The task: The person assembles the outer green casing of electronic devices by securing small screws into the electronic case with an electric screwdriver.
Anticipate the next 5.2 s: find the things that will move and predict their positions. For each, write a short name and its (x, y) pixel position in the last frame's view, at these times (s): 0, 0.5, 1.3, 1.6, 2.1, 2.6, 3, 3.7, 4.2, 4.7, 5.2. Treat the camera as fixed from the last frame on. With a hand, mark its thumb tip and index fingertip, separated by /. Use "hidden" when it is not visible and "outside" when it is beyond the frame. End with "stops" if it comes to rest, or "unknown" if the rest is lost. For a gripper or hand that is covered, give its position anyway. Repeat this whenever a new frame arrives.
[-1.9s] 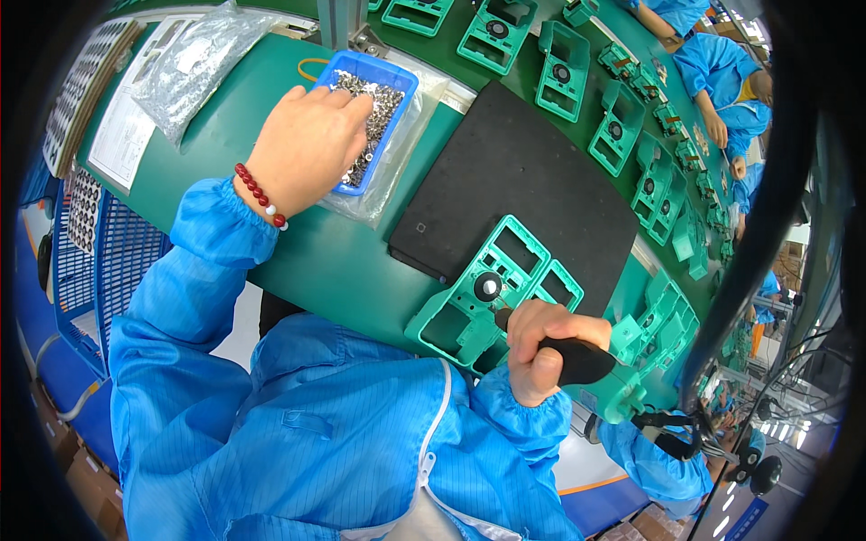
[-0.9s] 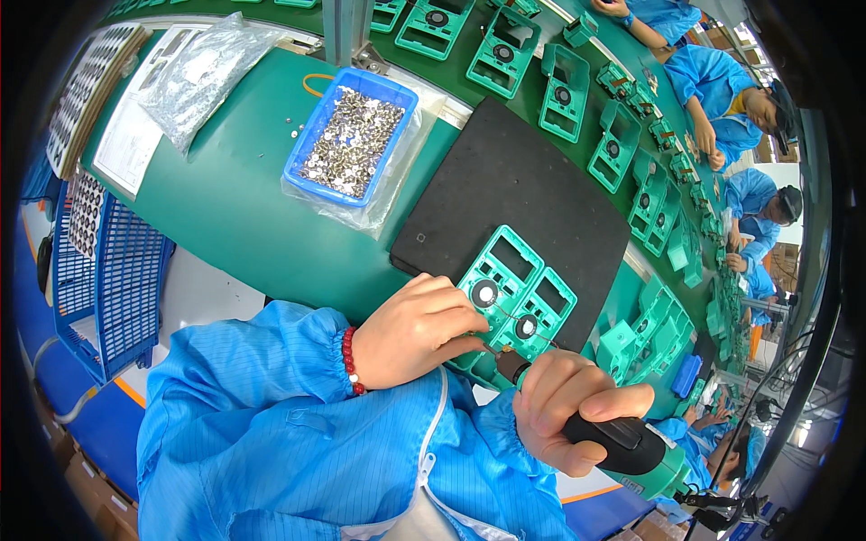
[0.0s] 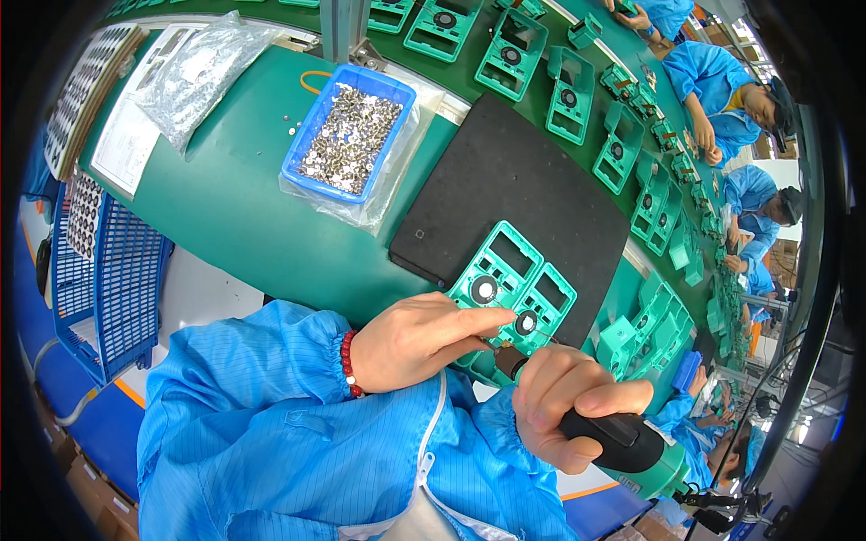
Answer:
green and black electric screwdriver: (605, 433) (597, 435) (580, 349) (577, 346) (571, 344) (575, 325) (607, 389) (589, 426) (573, 396) (588, 391) (593, 410)
left hand: (478, 348)/(508, 314) (465, 356)/(515, 322) (338, 146)/(340, 144) (368, 160)/(361, 150) (464, 365)/(475, 353) (476, 367)/(483, 352) (481, 355)/(485, 340) (471, 349)/(480, 329) (461, 337)/(472, 317) (468, 329)/(488, 299) (470, 336)/(482, 303)
right hand: (553, 476)/(594, 406) (566, 473)/(584, 404) (551, 342)/(562, 313) (549, 345)/(559, 313) (538, 345)/(551, 310) (540, 329)/(553, 294) (603, 429)/(599, 360) (538, 471)/(575, 396) (496, 429)/(545, 369) (568, 439)/(574, 361) (545, 462)/(587, 381)

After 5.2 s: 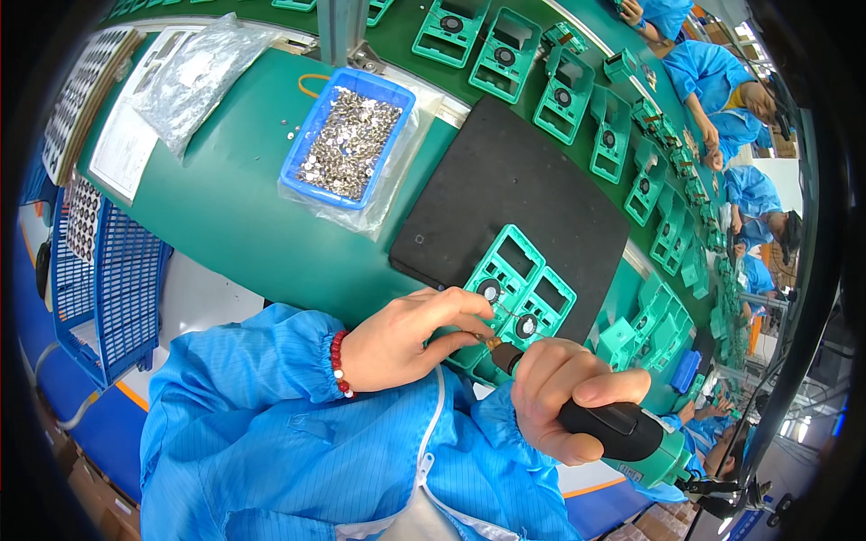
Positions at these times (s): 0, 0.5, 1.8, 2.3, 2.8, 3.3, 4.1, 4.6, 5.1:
green and black electric screwdriver: (599, 422) (595, 340) (552, 302) (625, 361) (577, 407) (605, 431) (599, 349) (595, 346) (599, 354)
green plastic case with speaker: (486, 293) (486, 293) (476, 275) (476, 290) stops
left hand: (474, 345)/(487, 311) (372, 183)/(378, 161) (473, 353)/(481, 341) (478, 345)/(483, 332) (483, 349)/(487, 337) (480, 355)/(495, 341) (333, 143)/(331, 141) (383, 178)/(393, 159) (473, 345)/(473, 335)
right hand: (551, 473)/(594, 394) (570, 354)/(576, 301) (517, 324)/(533, 257) (610, 380)/(624, 315) (562, 465)/(597, 398) (563, 479)/(595, 405) (581, 355)/(584, 318) (570, 348)/(579, 317) (593, 364)/(588, 322)

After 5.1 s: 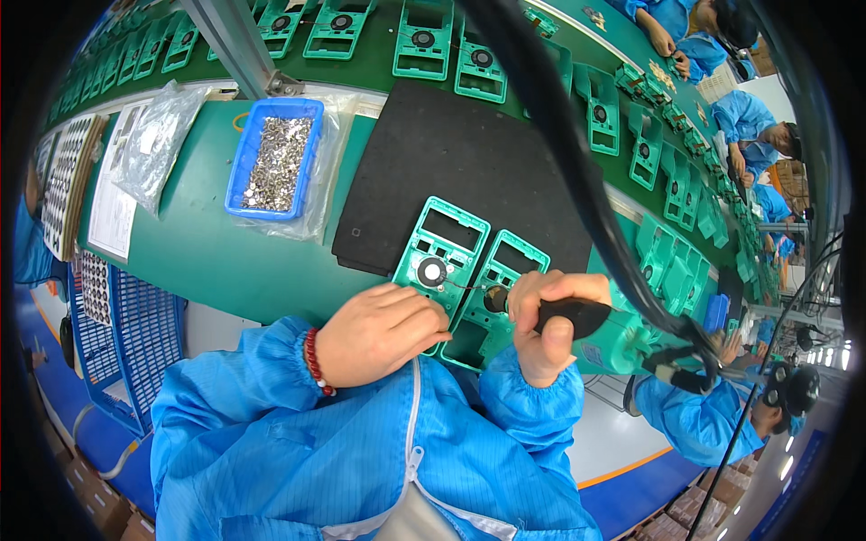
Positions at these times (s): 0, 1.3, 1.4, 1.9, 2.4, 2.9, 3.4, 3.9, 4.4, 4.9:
green and black electric screwdriver: (571, 318) (585, 423) (584, 417) (581, 326) (571, 316) (562, 327) (588, 330) (620, 414) (605, 431) (609, 359)
left hand: (441, 337)/(436, 325) (469, 353)/(481, 339) (467, 352)/(479, 336) (443, 322)/(462, 317) (457, 351)/(471, 340) (481, 380)/(484, 368) (499, 374)/(502, 363) (485, 348)/(487, 334) (480, 361)/(482, 349) (462, 375)/(471, 351)
right hand: (558, 332)/(555, 284) (531, 474)/(569, 395) (530, 473)/(566, 393) (570, 339)/(562, 293) (550, 318)/(550, 279) (507, 331)/(529, 297) (557, 357)/(567, 290) (583, 441)/(607, 369) (530, 458)/(581, 404) (592, 365)/(596, 323)

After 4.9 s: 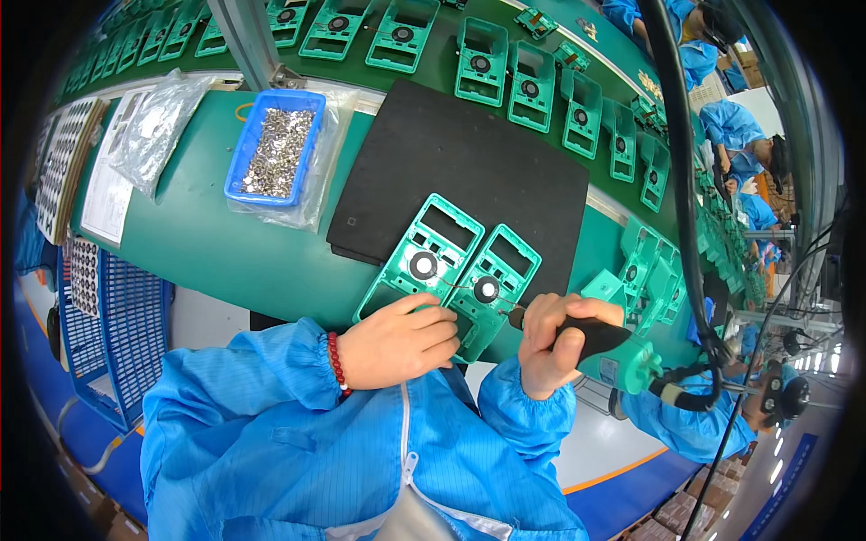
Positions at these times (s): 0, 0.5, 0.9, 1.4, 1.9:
green and black electric screwdriver: (590, 339) (571, 324) (574, 314) (606, 373) (611, 362)
left hand: (446, 365)/(455, 340) (434, 357)/(441, 347) (433, 357)/(440, 346) (409, 285)/(419, 266) (276, 164)/(275, 156)
right hand: (573, 343)/(577, 306) (537, 321)/(550, 294) (543, 303)/(552, 288) (589, 379)/(599, 338) (586, 363)/(597, 326)

